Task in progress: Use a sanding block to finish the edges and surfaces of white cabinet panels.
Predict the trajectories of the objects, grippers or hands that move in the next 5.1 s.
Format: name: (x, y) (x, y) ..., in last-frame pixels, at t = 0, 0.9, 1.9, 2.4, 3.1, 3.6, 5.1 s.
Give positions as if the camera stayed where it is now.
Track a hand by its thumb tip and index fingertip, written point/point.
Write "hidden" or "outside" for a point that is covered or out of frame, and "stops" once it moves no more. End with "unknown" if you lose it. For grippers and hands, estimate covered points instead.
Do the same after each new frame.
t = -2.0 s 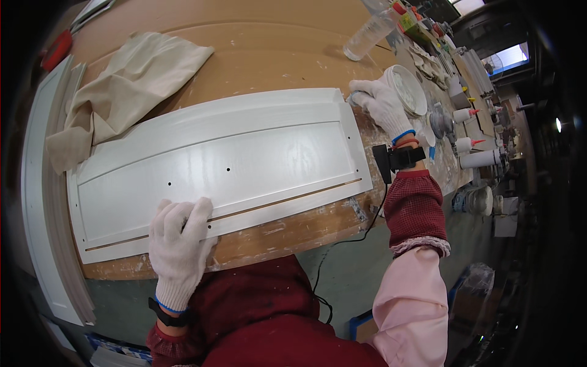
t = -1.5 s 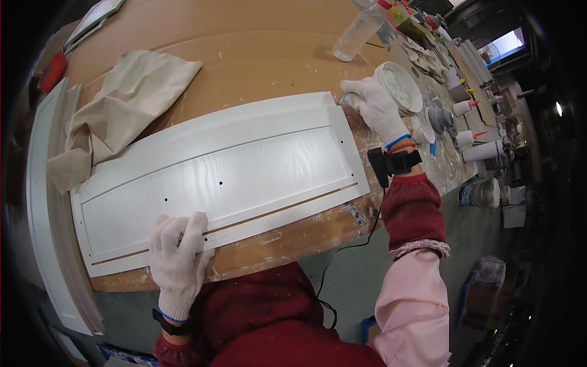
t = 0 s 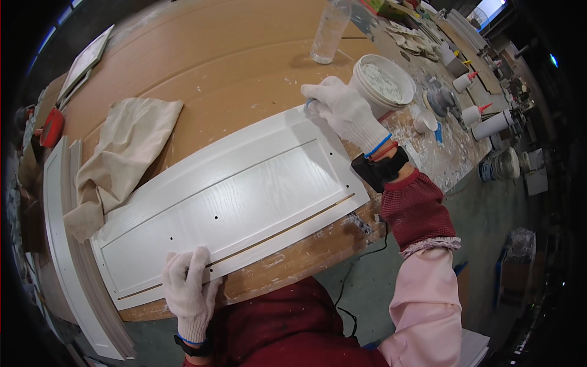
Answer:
white cabinet panel: (225, 206) (218, 210) (218, 210) (216, 216) (204, 220) (193, 222) (168, 239)
small blue sanding block: (311, 106) (300, 107) (358, 136) (383, 194) (377, 197) (357, 179) (205, 247)
left hand: (215, 280)/(201, 253) (212, 280)/(199, 253) (211, 279)/(199, 253) (211, 273)/(201, 250) (195, 275)/(184, 255) (233, 249)/(226, 232) (153, 296)/(166, 282)
right hand: (313, 101)/(307, 92) (304, 100)/(303, 97) (361, 134)/(356, 124) (384, 193)/(382, 182) (380, 197)/(379, 184) (365, 182)/(359, 164) (211, 251)/(191, 232)

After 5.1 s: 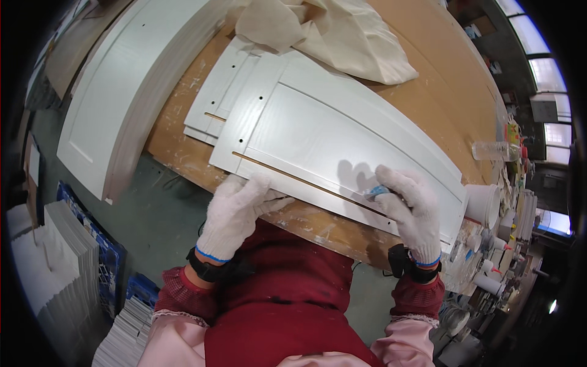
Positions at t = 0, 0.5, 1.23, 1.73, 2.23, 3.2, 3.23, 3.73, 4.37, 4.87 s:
white cabinet panel: (353, 151) (336, 135) (334, 136) (340, 131) (332, 120) (346, 125) (350, 121) (350, 119) (333, 138) (341, 161)
small blue sanding block: (378, 192) (309, 162) (266, 143) (217, 132) (205, 162) (227, 164) (226, 163) (235, 162) (265, 132) (190, 183)
left hand: (257, 171)/(273, 169) (263, 177)/(279, 176) (270, 179)/(284, 178) (269, 173)/(285, 172) (273, 179)/(288, 174) (323, 205)/(322, 196) (322, 205)/(321, 195) (315, 199)/(321, 191) (309, 182)/(323, 180) (295, 215)/(304, 225)
right hand: (378, 199)/(379, 170) (314, 172)/(306, 146) (273, 157)/(264, 136) (229, 131)/(204, 111) (223, 165)/(185, 153) (238, 174)/(208, 153) (237, 174)/(207, 153) (247, 170)/(222, 147) (274, 138)/(253, 109) (201, 178)/(176, 174)

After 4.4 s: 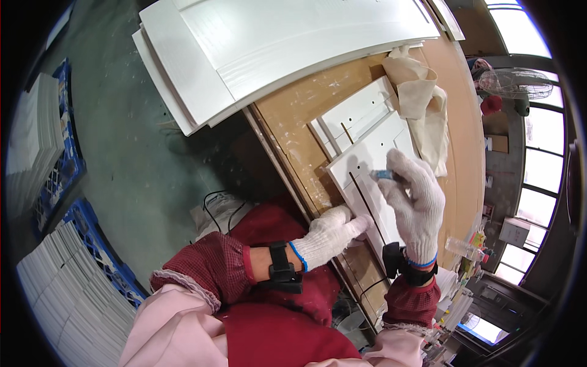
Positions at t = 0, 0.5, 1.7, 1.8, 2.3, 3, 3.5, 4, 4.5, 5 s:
white cabinet panel: (394, 197) (393, 215) (376, 211) stops
small blue sanding block: (382, 175) (312, 178) (381, 124) (377, 122) (381, 129) (381, 132) (381, 134) (381, 133) (390, 145) (376, 138)
left hand: (366, 219)/(365, 220) (344, 239)/(337, 248) (320, 249)/(323, 238) (319, 249)/(323, 237) (317, 251)/(319, 242) (324, 241)/(324, 237) (324, 243)/(327, 236) (320, 243)/(322, 240) (321, 241)/(323, 236) (332, 243)/(329, 236)
right hand: (381, 182)/(386, 155) (323, 179)/(307, 163) (388, 131)/(384, 107) (385, 130)/(379, 104) (381, 137)/(384, 116) (384, 137)/(383, 120) (387, 139)/(381, 122) (385, 138)/(380, 117) (394, 141)/(392, 134) (378, 136)/(385, 133)

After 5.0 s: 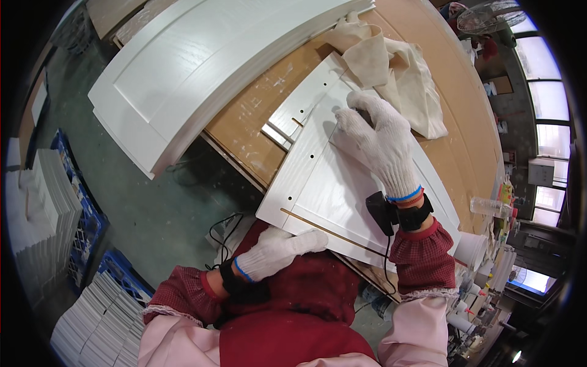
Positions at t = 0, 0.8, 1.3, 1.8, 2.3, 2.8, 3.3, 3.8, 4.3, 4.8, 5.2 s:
white cabinet panel: (371, 193) (376, 188) (386, 187) (389, 187) (390, 189) (381, 195) (384, 208) (384, 208) (387, 219) (381, 210) (383, 210)
small blue sanding block: (340, 117) (318, 160) (313, 197) (298, 208) (327, 222) (364, 245) (376, 261) (385, 275) (393, 285) (386, 291) (383, 289)
left hand: (321, 240)/(324, 231) (320, 238)/(324, 229) (337, 247)/(336, 231) (335, 250)/(334, 224) (344, 242)/(346, 225) (320, 256)/(326, 240) (261, 236)/(263, 215) (260, 239)/(261, 219) (338, 272)/(366, 259) (378, 241)/(398, 239) (374, 243)/(398, 238)
right hand: (340, 115)/(351, 110) (319, 164)/(321, 156) (306, 209)/(314, 183) (287, 219)/(299, 198) (317, 234)/(327, 203) (361, 253)/(374, 226) (294, 241)/(288, 223) (349, 264)/(350, 255) (384, 286)/(402, 283) (378, 291)/(395, 289) (376, 290)/(392, 287)

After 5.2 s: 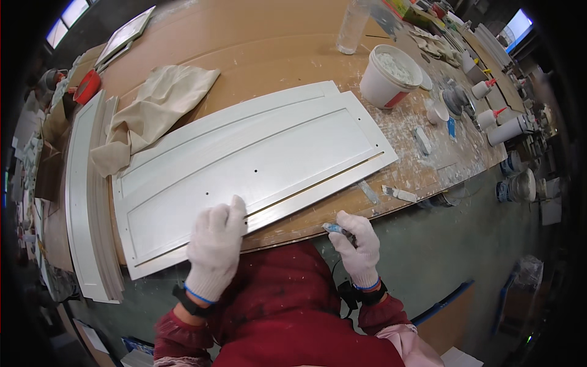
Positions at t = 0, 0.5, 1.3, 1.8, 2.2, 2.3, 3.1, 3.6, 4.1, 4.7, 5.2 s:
white cabinet panel: (243, 179) (242, 113) (256, 149) (249, 156) (248, 161) (249, 161) (249, 169) (246, 174) stops
small blue sanding block: (333, 228) (337, 227) (368, 207) (389, 156) (385, 155) (388, 156) (398, 157) (382, 135) (352, 93) (332, 93) (338, 92)
left hand: (232, 221)/(234, 198) (158, 104)/(153, 111) (229, 177)/(237, 139) (233, 206)/(246, 173) (229, 213)/(243, 176) (229, 213)/(243, 175) (233, 206)/(242, 186) (236, 208)/(240, 189) (240, 207)/(239, 192) stops
right hand: (330, 235)/(337, 218) (336, 234)/(342, 217) (365, 211)/(373, 194) (389, 163)/(395, 143) (386, 163)/(389, 143) (387, 164)/(391, 144) (397, 163)/(401, 142) (386, 138)/(385, 120) (353, 95)/(352, 81) (335, 93)/(329, 78) (334, 96)/(336, 88)

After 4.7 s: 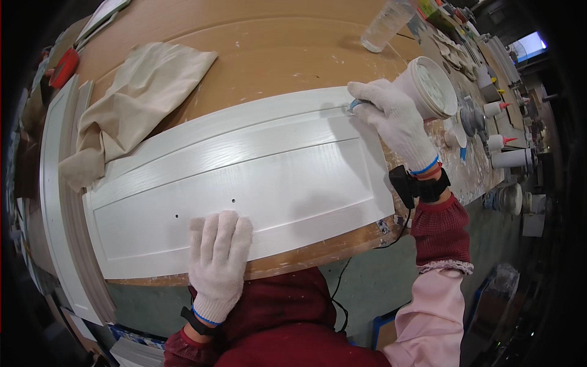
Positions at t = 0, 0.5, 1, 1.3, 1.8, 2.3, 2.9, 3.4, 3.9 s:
white cabinet panel: (238, 191) (237, 191) (239, 191) (236, 193) (236, 194) (235, 194) (235, 195) (238, 195) (223, 203)
small blue sanding block: (356, 105) (360, 102) (362, 110) (391, 161) (381, 187) (381, 193) (380, 220) (328, 279) (306, 284)
right hand: (360, 106)/(355, 86) (355, 107)/(357, 96) (357, 113)/(364, 103) (387, 166)/(389, 155) (378, 199)/(381, 183) (381, 205)/(385, 190) (383, 220)/(378, 184) (332, 280)/(310, 240) (310, 289)/(287, 247)

